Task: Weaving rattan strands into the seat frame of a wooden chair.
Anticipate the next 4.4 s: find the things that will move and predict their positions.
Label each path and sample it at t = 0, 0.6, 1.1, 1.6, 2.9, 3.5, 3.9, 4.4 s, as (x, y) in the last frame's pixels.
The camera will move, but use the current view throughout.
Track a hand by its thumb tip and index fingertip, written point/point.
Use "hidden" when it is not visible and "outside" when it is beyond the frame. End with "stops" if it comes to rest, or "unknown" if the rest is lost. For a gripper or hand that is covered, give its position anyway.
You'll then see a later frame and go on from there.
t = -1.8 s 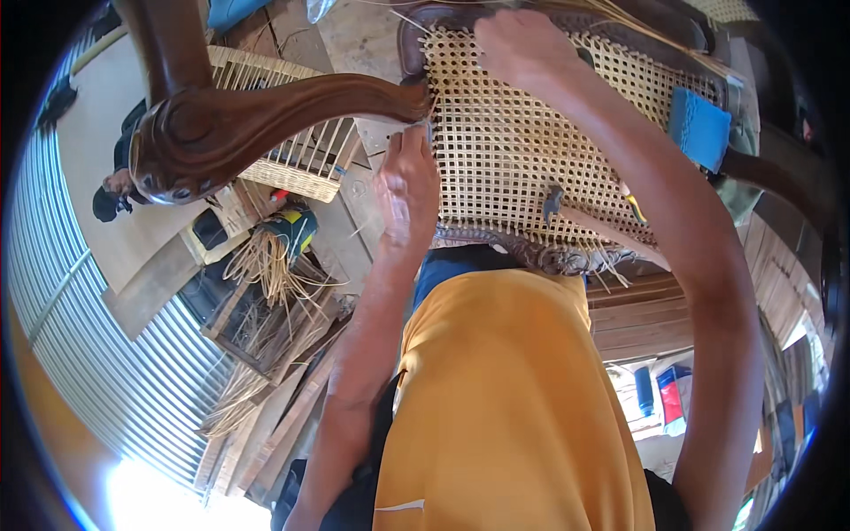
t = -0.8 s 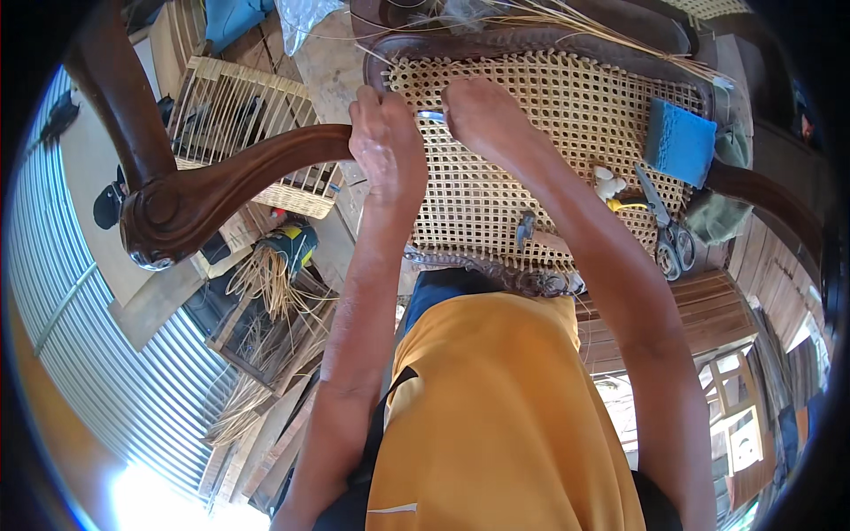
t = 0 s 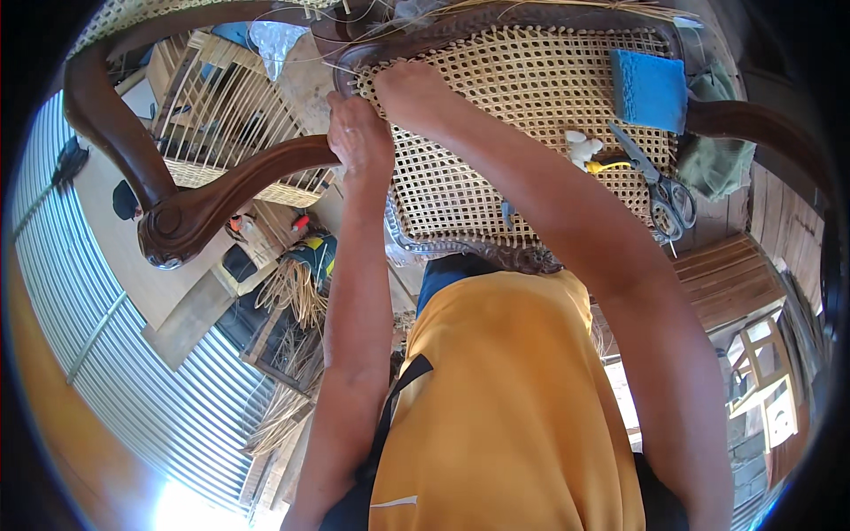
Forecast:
small dark-handled knife: (446, 116) (465, 89) hidden hidden (405, 99) (437, 88) (462, 81) (497, 72)
thin rattan strand: hidden (394, 113) (399, 103) (404, 92) hidden hidden (422, 66) hidden
left hand: (372, 117)/(367, 113) (384, 117)/(380, 116) (381, 110)/(378, 107) (395, 88)/(388, 92) (377, 102)/(373, 110) (398, 109)/(395, 108) (424, 76)/(419, 77) (393, 93)/(390, 99)
right hand: (388, 98)/(388, 91) (397, 94)/(398, 84) (426, 37)/(428, 13) (421, 79)/(430, 75) (408, 84)/(407, 80) (427, 56)/(454, 47) (441, 67)/(472, 57) (419, 78)/(429, 81)

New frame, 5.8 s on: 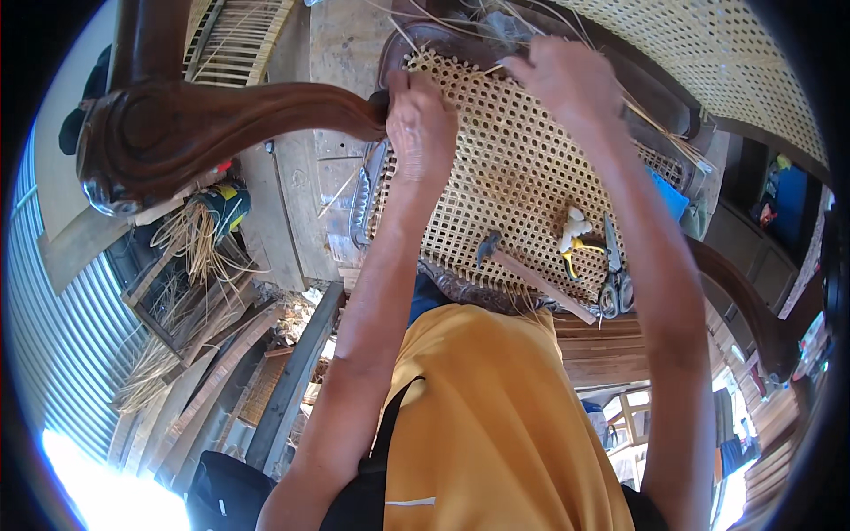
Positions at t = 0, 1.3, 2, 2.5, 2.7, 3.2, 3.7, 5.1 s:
small dark-handled knife: hidden hidden hidden (532, 59) (525, 62) (541, 55) (538, 80) (500, 94)
thin rattan strand: (489, 70) (470, 84) (501, 74) (495, 70) (497, 68) (505, 64) (473, 66) (447, 103)
left hand: (437, 99)/(431, 88) (449, 86)/(444, 89) (455, 92)/(450, 82) (484, 68)/(486, 54) (489, 66)/(488, 61) (501, 48)/(492, 42) (470, 82)/(470, 78) (465, 93)/(459, 93)
right hand: (500, 67)/(533, 71) (490, 92)/(498, 88) (530, 57)/(562, 66) (505, 72)/(512, 63) (506, 65)/(511, 54) (514, 59)/(514, 59) (547, 87)/(557, 80) (514, 97)/(523, 93)

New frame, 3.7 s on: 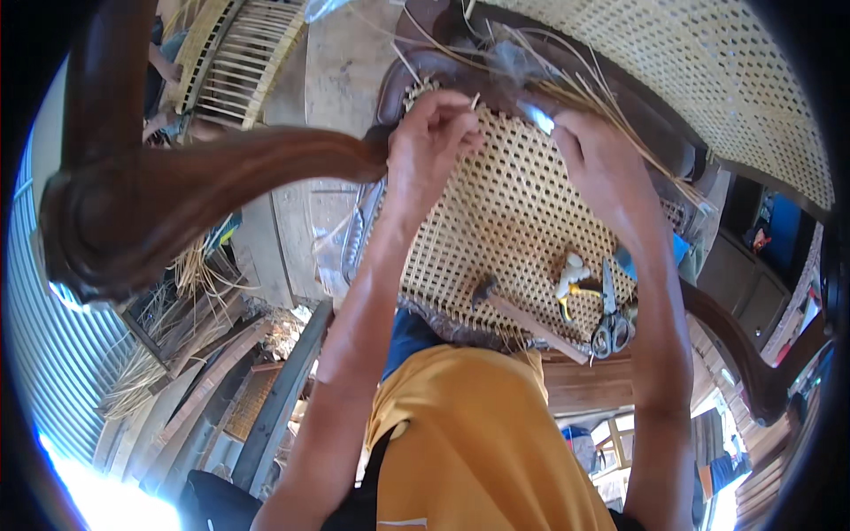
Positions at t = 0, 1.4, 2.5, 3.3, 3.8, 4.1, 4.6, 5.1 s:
small dark-handled knife: (542, 121) (500, 135) (545, 137) (542, 109) (532, 116) (533, 114) stops
thin rattan strand: (474, 102) (444, 140) (455, 155) (499, 126) stops
left hand: (470, 119)/(470, 115) (463, 131)/(457, 129) (467, 147)/(465, 134) (464, 152)/(465, 133) (464, 162)/(461, 140) (460, 161)/(455, 142) (456, 159)/(450, 148) (454, 159)/(450, 147)
right hand: (551, 130)/(560, 121) (516, 139)/(525, 134) (509, 146)/(535, 130) (521, 117)/(533, 116) (510, 124)/(526, 121) (511, 123)/(525, 122) stops

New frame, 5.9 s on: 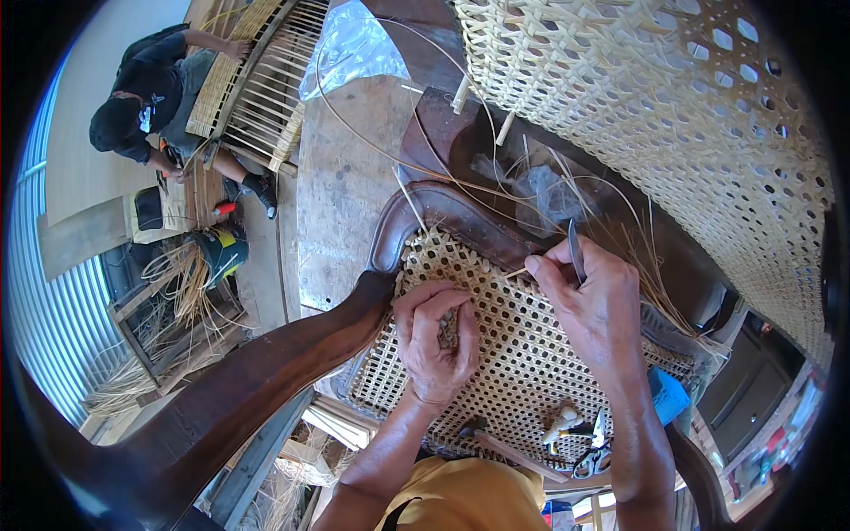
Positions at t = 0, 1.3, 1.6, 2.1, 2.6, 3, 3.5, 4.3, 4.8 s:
small dark-handled knife: (576, 252) (581, 239) (577, 239) (578, 238) (580, 236) (575, 236) (659, 296) (595, 460) (598, 456)
thin rattan strand: (515, 272) (518, 269) (520, 269) (520, 271) (518, 269) (512, 274) (535, 275) (519, 263) (514, 258)
left hand: (465, 302)/(461, 291) (418, 332)/(445, 334) (449, 342)/(458, 350) (458, 342)/(460, 340) (459, 340)/(460, 339) (454, 337)/(455, 336) (469, 309)/(481, 291) (552, 240)/(546, 230) (548, 245)/(543, 230)
right hand: (538, 264)/(552, 266) (540, 255)/(557, 259) (543, 255)/(559, 257) (544, 255)/(559, 259) (541, 250)/(557, 254) (539, 262)/(550, 269) (606, 295)/(610, 286) (587, 451)/(602, 442) (594, 447)/(607, 443)

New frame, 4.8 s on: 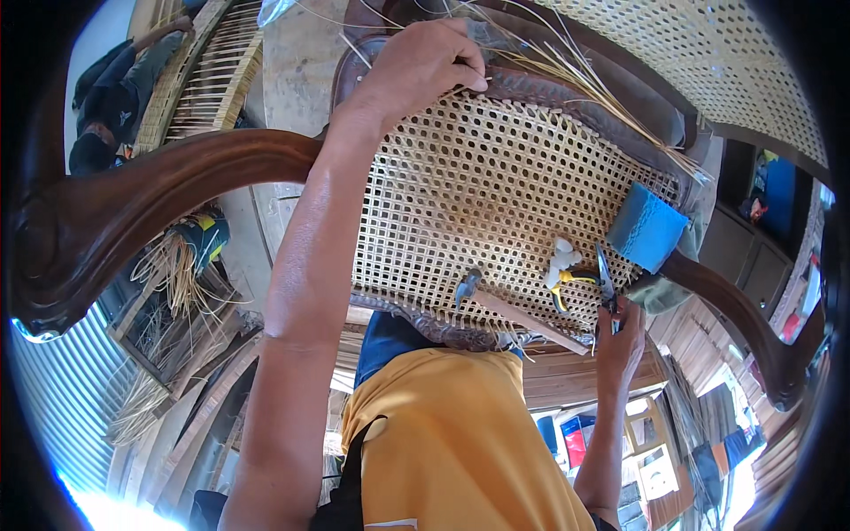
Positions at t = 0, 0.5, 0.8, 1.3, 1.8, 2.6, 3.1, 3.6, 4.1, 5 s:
small dark-handled knife: (615, 319) (589, 328) (610, 327) (609, 301) (606, 294) (606, 310) (607, 314) (561, 337) (610, 328) (627, 211)
large metal scissors: (608, 292) (608, 289) (606, 289) (607, 280) (604, 272) (604, 281) (603, 283) (611, 299) (605, 299) (585, 164)
left hand: (484, 70)/(478, 63) (479, 78)/(474, 69) (477, 86)/(471, 78) (478, 86)/(477, 81) (481, 88)/(478, 84) (477, 86)/(475, 79) (477, 77)/(470, 68) (490, 39)/(471, 39) (480, 64)/(474, 60) (481, 82)/(476, 77)
right hand: (607, 308)/(620, 302) (581, 321)/(589, 313) (600, 313)/(605, 309) (602, 295)/(594, 298) (598, 286)/(593, 293) (594, 301)/(598, 304) (597, 307)/(602, 307) (552, 325)/(563, 313) (608, 329)/(620, 314) (605, 212)/(638, 190)

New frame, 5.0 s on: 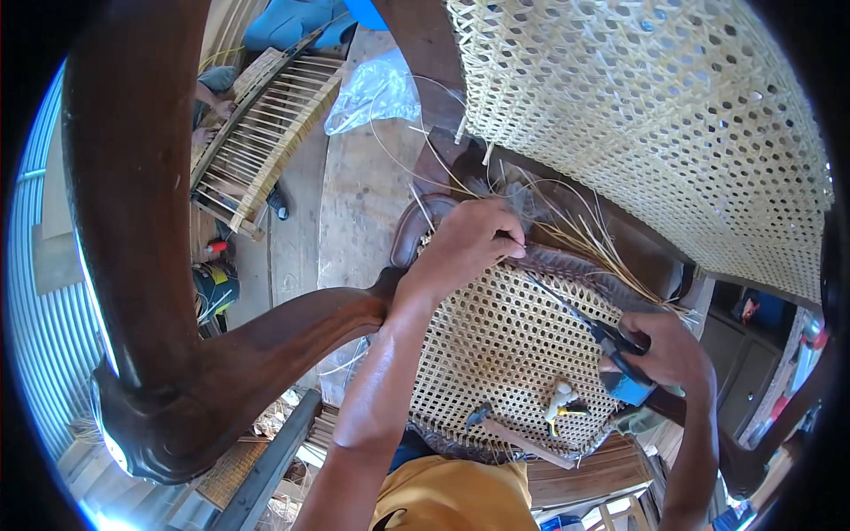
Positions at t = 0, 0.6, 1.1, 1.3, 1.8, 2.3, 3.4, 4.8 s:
small dark-handled knife: (622, 364) (618, 337) (616, 331) (614, 330) (593, 377) (593, 349) (567, 244) (527, 312)
large metal scissors: (594, 327) (583, 305) (580, 303) (577, 302) (573, 346) (555, 351) stops
left hand: (522, 250)/(518, 242) (524, 250)/(519, 242) (525, 250)/(520, 240) (524, 251)/(520, 240) (522, 209)/(526, 192) (477, 278)/(477, 265) (484, 279)/(487, 266) (476, 280)/(489, 264)
right hand: (603, 366)/(633, 344) (591, 337)/(612, 316) (582, 331)/(602, 318) (579, 328)/(601, 325) (575, 387)/(598, 368) (565, 332)/(568, 316) (544, 252)/(548, 250) (539, 329)/(539, 320)

